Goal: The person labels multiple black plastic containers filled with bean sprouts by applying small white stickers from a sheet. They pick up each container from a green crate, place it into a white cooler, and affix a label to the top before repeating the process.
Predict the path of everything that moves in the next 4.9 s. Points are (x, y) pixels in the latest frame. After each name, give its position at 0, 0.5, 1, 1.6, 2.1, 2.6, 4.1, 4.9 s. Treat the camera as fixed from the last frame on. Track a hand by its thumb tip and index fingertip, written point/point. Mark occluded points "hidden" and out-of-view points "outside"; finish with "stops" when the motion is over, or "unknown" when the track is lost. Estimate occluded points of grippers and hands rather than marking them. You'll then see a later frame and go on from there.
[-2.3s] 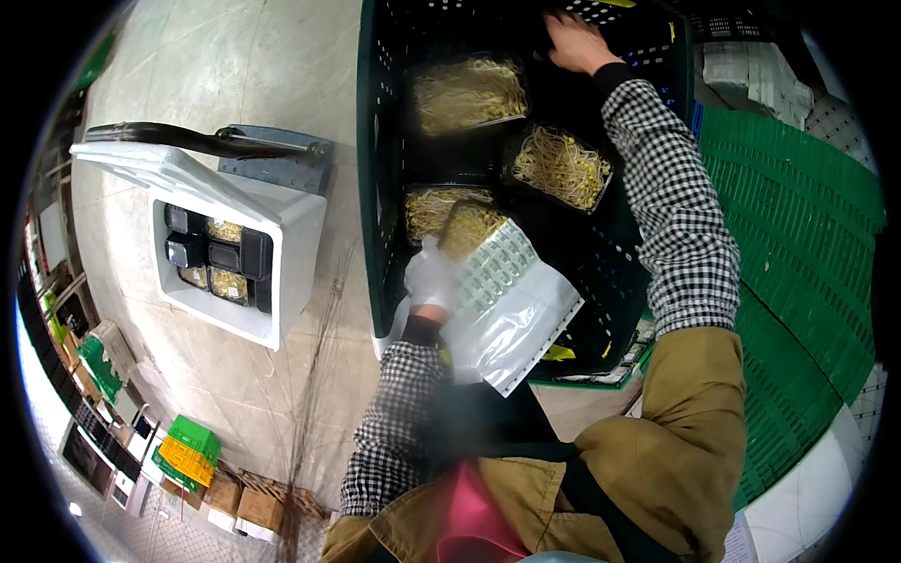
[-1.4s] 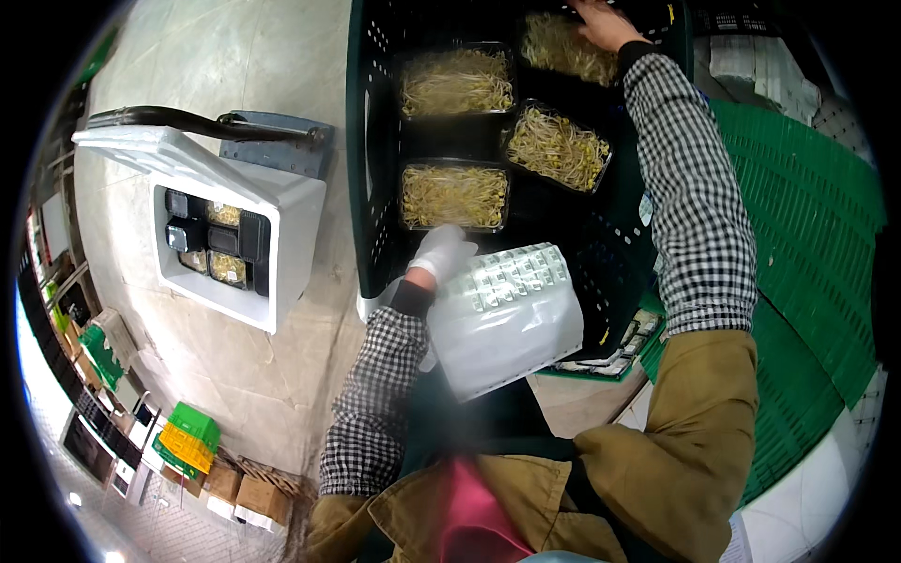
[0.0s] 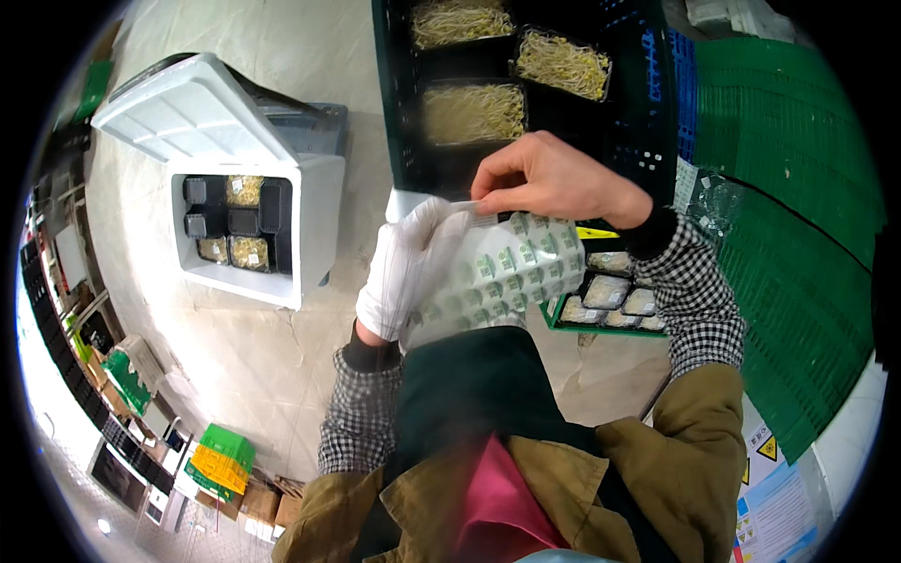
sticker sheet with white label strip: (493, 274) (501, 283) (481, 256) (485, 228) (500, 206) (496, 198) (496, 148) (508, 133)
small white label: (481, 214) (524, 106) (489, 122) stops
small white label: hidden hidden hidden hidden hidden hidden (475, 32) (476, 13)
left hand: (461, 219)/(464, 216) (476, 247)/(481, 241) (449, 224)/(461, 214) (450, 191)/(447, 191) (465, 167)/(456, 171) (472, 150)/(460, 134) (452, 103)/(452, 88) (468, 87)/(463, 79)
right hand: (484, 211)/(485, 204) (528, 103)/(530, 101) (496, 120)/(530, 94) (500, 138)/(499, 132) (477, 147)/(475, 147) (477, 110)/(477, 115) (479, 24)/(514, 7) (486, 44)/(486, 41)

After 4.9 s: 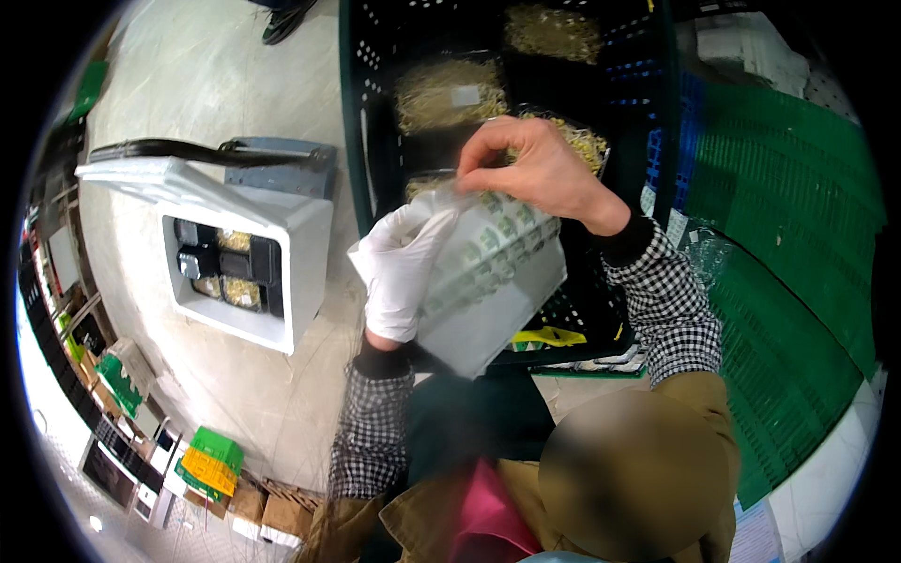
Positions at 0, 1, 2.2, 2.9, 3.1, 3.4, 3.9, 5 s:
sticker sheet with white label strip: (486, 274) (489, 271) (471, 322) (478, 329) (477, 327) (471, 334) (467, 329) (439, 367)
small white label: (459, 191) (575, 38) stops
left hand: (450, 218)/(446, 205) (455, 219)/(451, 214) (416, 273)/(413, 259) (432, 275)/(430, 263) (428, 280)/(427, 268) (417, 287)/(417, 274) (419, 280)/(417, 270) (404, 328)/(406, 327)
right hand: (470, 183)/(472, 171) (494, 170)/(482, 163) (577, 149)/(590, 135) (522, 255)/(526, 248) (559, 192)/(558, 186) (585, 144)/(588, 148) (594, 147)/(602, 138) (500, 193)/(503, 181)

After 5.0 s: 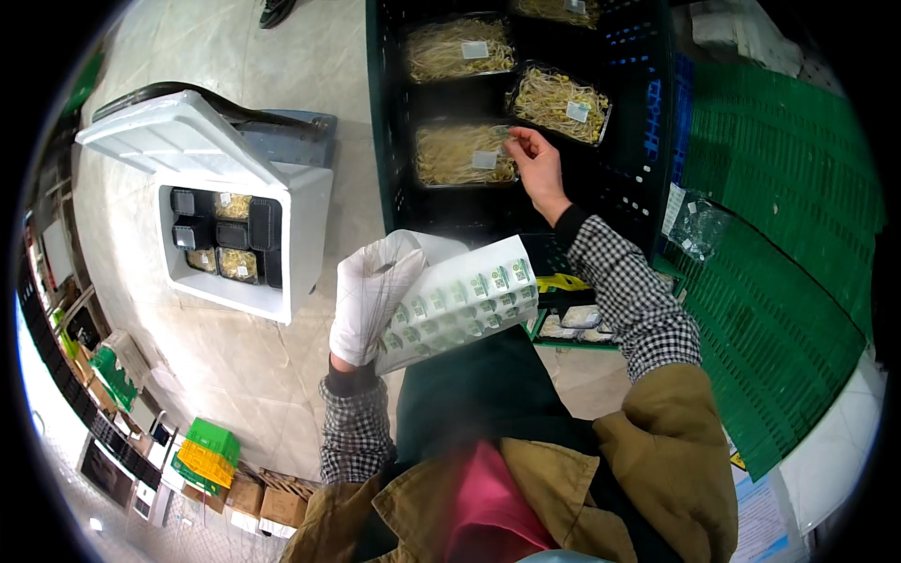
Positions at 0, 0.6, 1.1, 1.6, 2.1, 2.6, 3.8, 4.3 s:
sticker sheet with white label strip: (455, 300) (450, 293) (445, 262) (446, 245) (450, 239) (456, 234) (469, 242) (471, 234)
left hand: (418, 257)/(420, 258) (408, 250)/(410, 249) (396, 217)/(397, 216) (390, 198)/(388, 194) (389, 178)/(392, 175) (397, 179)/(404, 177) (412, 188)/(420, 185) (413, 185)/(424, 182)
right hand: (508, 142)/(511, 133) (499, 149)/(515, 123) (485, 45)/(498, 50) (486, 42)/(519, 29) (492, 173)/(479, 154) (493, 156)/(486, 147) (579, 7)/(585, 10) (589, 6)/(599, 6)

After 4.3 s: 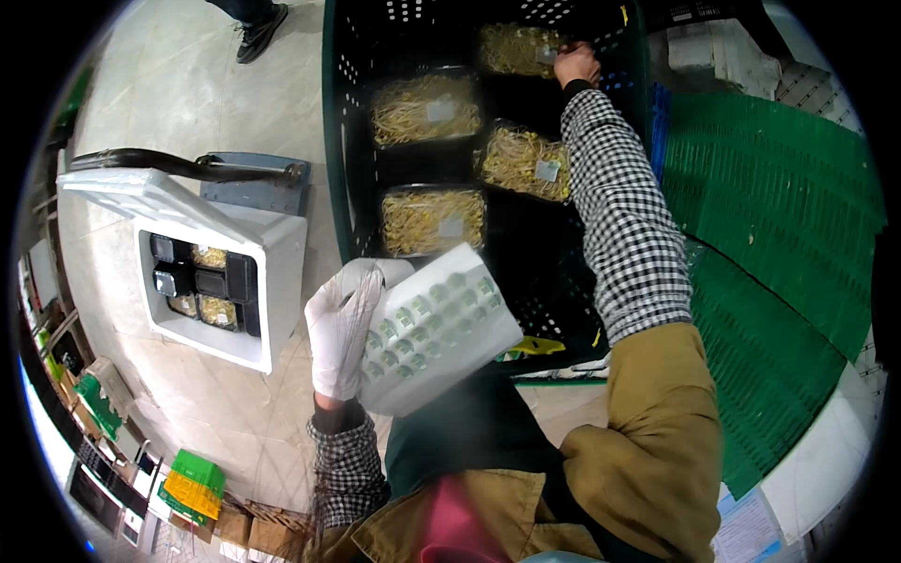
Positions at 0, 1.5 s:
sticker sheet with white label strip: (434, 324) (744, 301)
left hand: (375, 278)/(386, 273) (760, 314)/(785, 306)
right hand: (557, 47)/(567, 46) (733, 300)/(738, 296)

